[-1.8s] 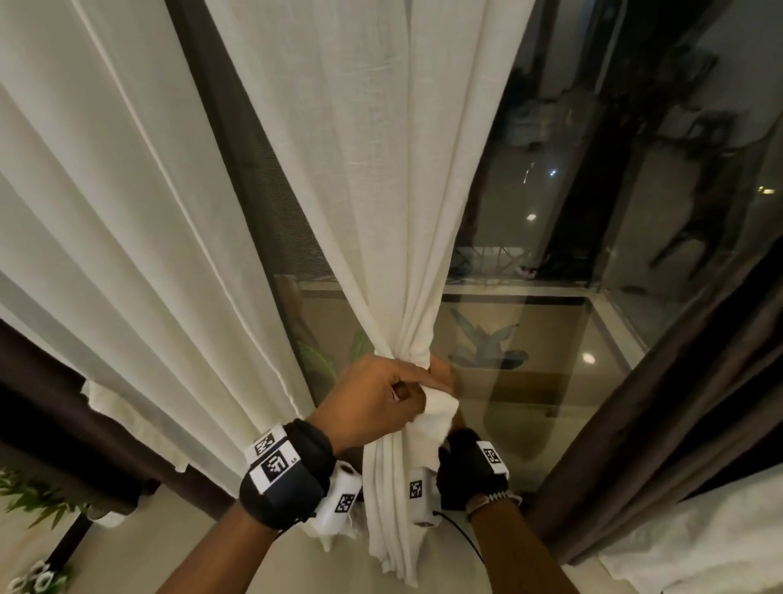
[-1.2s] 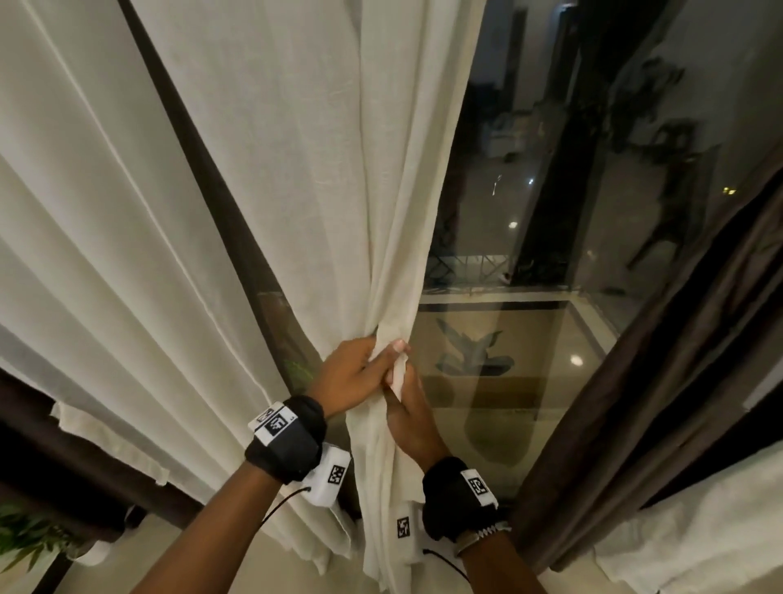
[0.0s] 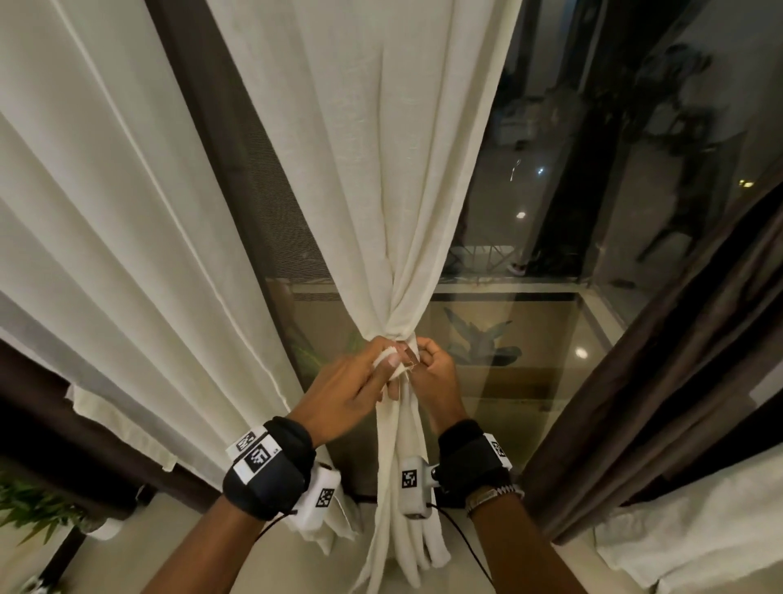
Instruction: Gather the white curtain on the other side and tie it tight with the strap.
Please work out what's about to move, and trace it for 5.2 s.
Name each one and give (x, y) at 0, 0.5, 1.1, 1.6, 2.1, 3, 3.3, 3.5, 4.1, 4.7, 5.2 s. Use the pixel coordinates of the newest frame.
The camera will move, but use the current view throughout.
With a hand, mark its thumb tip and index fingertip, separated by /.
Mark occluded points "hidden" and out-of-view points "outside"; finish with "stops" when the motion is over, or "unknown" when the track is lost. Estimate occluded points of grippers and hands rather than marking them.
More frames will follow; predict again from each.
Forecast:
white sheer curtain: (382, 227) (380, 230) (368, 225) (371, 231) (367, 215) (416, 189) (231, 281) stops
white fabric tie strap: (396, 355) (389, 347) (393, 350) (388, 357) (385, 394) stops
white sheer curtain: (128, 263) (128, 263) (128, 263) (128, 263) (128, 263) (128, 263) (128, 263) (128, 263) (38, 244) (10, 232) (27, 234)
left hand: (397, 357)/(406, 357) (390, 345)/(385, 348) (386, 358)/(381, 326) (367, 340)/(356, 314) (292, 203)/(295, 233) (309, 249)/(314, 262) (197, 322)/(209, 328) (169, 357)/(166, 362) (201, 375)/(202, 362) (170, 367)/(180, 362) (116, 364)/(116, 353)
right hand: (399, 344)/(400, 347) (394, 347)/(398, 353) (392, 363)/(389, 355) (415, 356)/(403, 358) (434, 198)/(435, 190) (538, 211)/(541, 215) (373, 339)/(370, 395) (188, 378)/(221, 389) (192, 348)/(204, 337) (127, 348)/(175, 327) (152, 338)/(172, 332)

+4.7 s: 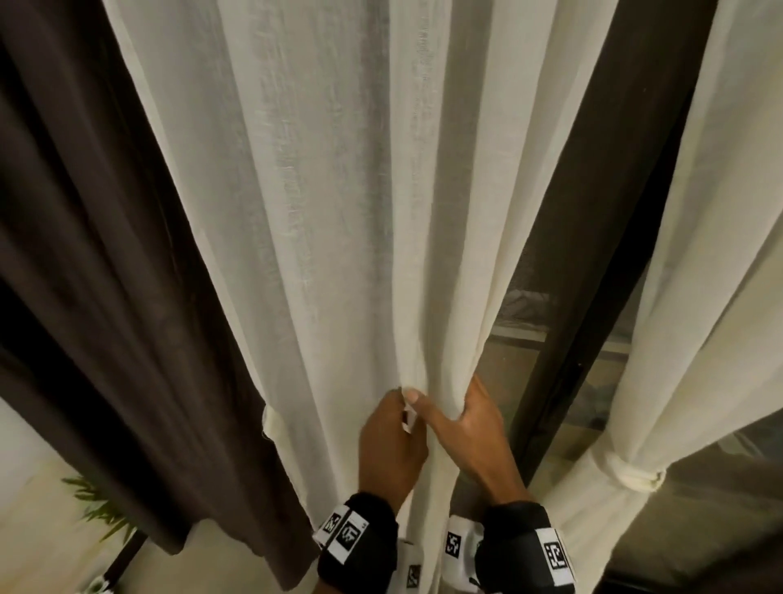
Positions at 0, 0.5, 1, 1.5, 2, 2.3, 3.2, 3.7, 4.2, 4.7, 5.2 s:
white sheer curtain: (373, 257) (370, 260) (366, 263) (400, 284) (397, 282) (394, 284) (398, 291) (398, 297) (399, 311) (396, 299) (417, 296)
white fabric tie strap: (272, 431) (272, 431) (272, 431) (272, 431) (350, 427) (396, 425) (437, 455) (446, 441) (406, 469) (396, 456) (399, 431)
left hand: (421, 407)/(424, 402) (348, 391)/(346, 379) (281, 388)/(243, 382) (362, 414)/(381, 408) (416, 414)/(394, 370) (382, 383)/(385, 402) (385, 397)/(389, 397) (391, 441)/(374, 465) (391, 441)/(372, 408) (384, 419)/(379, 433) (373, 421)/(370, 409)
right hand: (418, 386)/(436, 366) (430, 377)/(426, 369) (413, 382)/(414, 376) (374, 417)/(381, 395) (384, 427)/(375, 410) (375, 457)/(401, 414) (453, 470)/(443, 470) (458, 421)/(451, 412) (410, 429)/(388, 422) (390, 435)/(383, 418) (405, 428)/(406, 419)

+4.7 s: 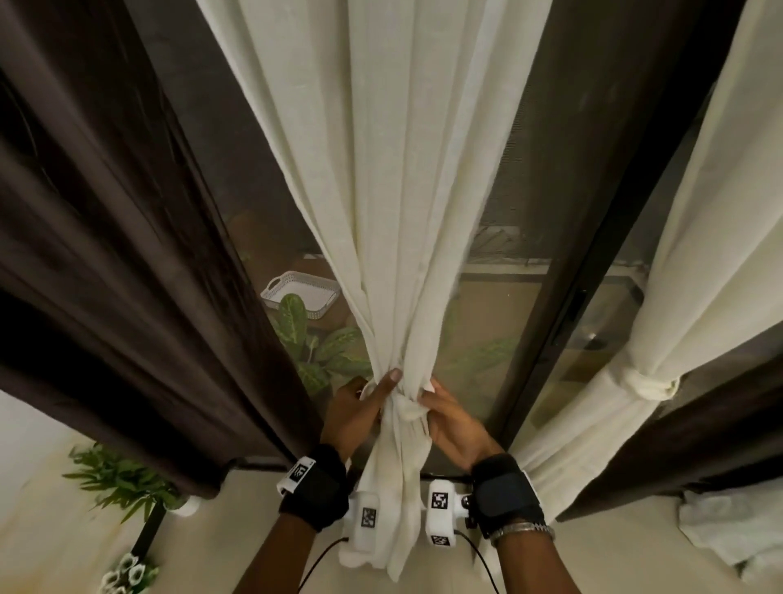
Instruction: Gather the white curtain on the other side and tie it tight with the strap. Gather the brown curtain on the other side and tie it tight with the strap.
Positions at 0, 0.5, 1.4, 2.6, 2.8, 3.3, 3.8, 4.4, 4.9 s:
white sheer curtain: (398, 245) (418, 239) (422, 239) (415, 243) (416, 243) (382, 208) (424, 160) (396, 210) (396, 210)
white fabric tie strap: (410, 404) (409, 381) (426, 387) (417, 396) (409, 391) (415, 394) stops
dark brown curtain: (122, 263) (122, 263) (122, 263) (122, 263) (122, 263) (122, 263) (122, 263) (122, 263) outside
left hand: (400, 372)/(394, 386) (388, 376)/(382, 364) (441, 432)/(446, 415) (413, 397)/(410, 394) (416, 394)/(405, 390) (304, 216)/(314, 212) (314, 246)/(321, 257) (108, 376)/(52, 381) (68, 375)/(62, 361)
right hand: (410, 387)/(397, 371) (420, 377)/(420, 369) (424, 384)/(419, 374) (424, 402)/(412, 383) (416, 391)/(408, 388) (470, 214)/(462, 197) (533, 226)/(544, 240) (151, 385)/(207, 324) (204, 331)/(232, 318)

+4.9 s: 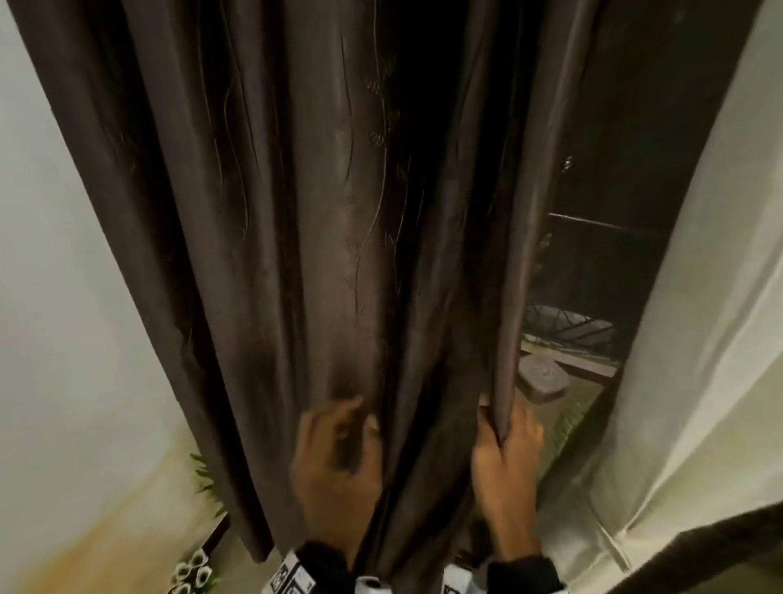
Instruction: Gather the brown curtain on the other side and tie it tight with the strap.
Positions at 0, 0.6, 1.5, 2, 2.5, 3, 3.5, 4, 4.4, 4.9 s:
dark brown curtain: (343, 269) (326, 220) (268, 183) (309, 159) (335, 151) (360, 151) (372, 197) (379, 206) (373, 207) (381, 219)
left hand: (370, 420)/(362, 401) (400, 393)/(411, 364) (305, 363)/(314, 326) (209, 279)/(191, 256) (250, 268)/(252, 266) (301, 343)/(305, 307) (312, 372)/(314, 378) (308, 407)/(317, 395) (303, 407)/(294, 399) (298, 408)/(304, 395)
right hand: (479, 408)/(484, 395) (386, 347)/(426, 321) (273, 305)/(305, 329) (344, 304)/(343, 327) (355, 301)/(351, 324) (333, 285)/(324, 303) (353, 295)/(347, 326) (372, 303)/(367, 320) (369, 306)/(362, 328) (368, 298)/(363, 319)

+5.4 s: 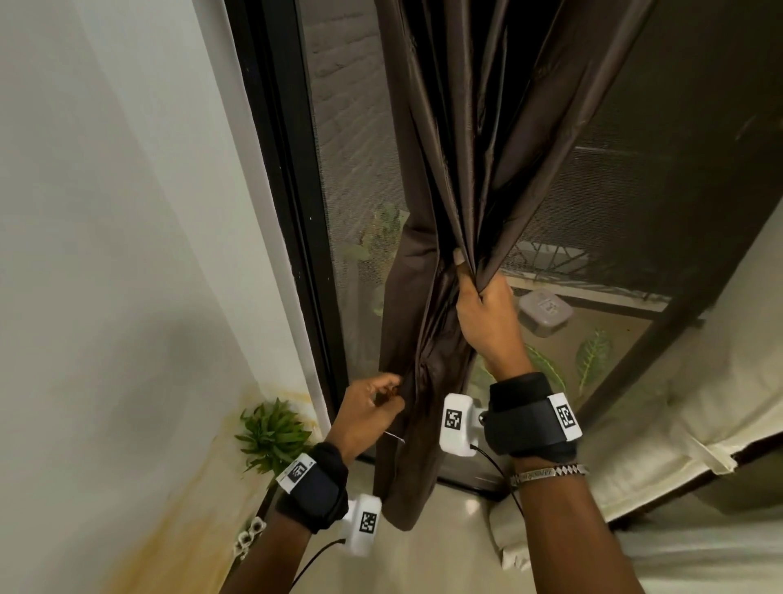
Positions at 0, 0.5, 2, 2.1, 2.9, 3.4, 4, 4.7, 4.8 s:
dark brown curtain: (477, 171) (486, 171) (472, 178) (471, 179) (455, 160) (441, 179) (440, 182) (449, 212) (455, 219)
brown fabric tie strap: (399, 416) (412, 433) (356, 356) (365, 365) (377, 355) (355, 331) (387, 388) (468, 367) (471, 388)
left hand: (399, 402)/(414, 395) (412, 419)/(409, 423) (335, 348)/(337, 335) (360, 355)/(369, 344) (387, 347)/(391, 335) (339, 324)/(342, 307) (409, 383)/(411, 382) (462, 399)/(466, 357) (464, 414)/(467, 366)
right hand: (459, 264)/(455, 294) (465, 256)/(460, 280) (421, 337)/(430, 303) (415, 332)/(426, 304) (403, 343)/(398, 321) (388, 363)/(380, 340) (396, 344)/(439, 337) (473, 370)/(484, 372) (477, 371)/(487, 372)

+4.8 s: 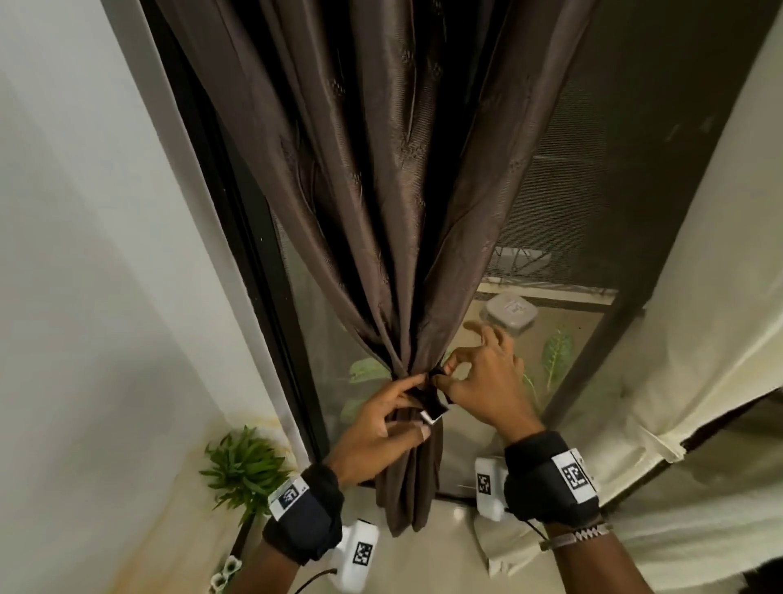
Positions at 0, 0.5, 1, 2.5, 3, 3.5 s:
dark brown curtain: (401, 233) (402, 240) (406, 246) (379, 236) (372, 234) (362, 238)
brown fabric tie strap: (429, 399) (417, 399) (427, 410) (401, 389) (397, 398) (397, 387)
left hand: (424, 427)/(424, 377) (413, 400)/(407, 405) (442, 417)/(426, 415) (395, 380)/(415, 397) (392, 365)/(398, 409) (388, 377)/(384, 411)
right hand: (434, 382)/(444, 382) (446, 386)/(454, 376) (440, 384)/(434, 382) (416, 394)/(405, 370) (406, 407)/(386, 382) (442, 363)/(433, 351)

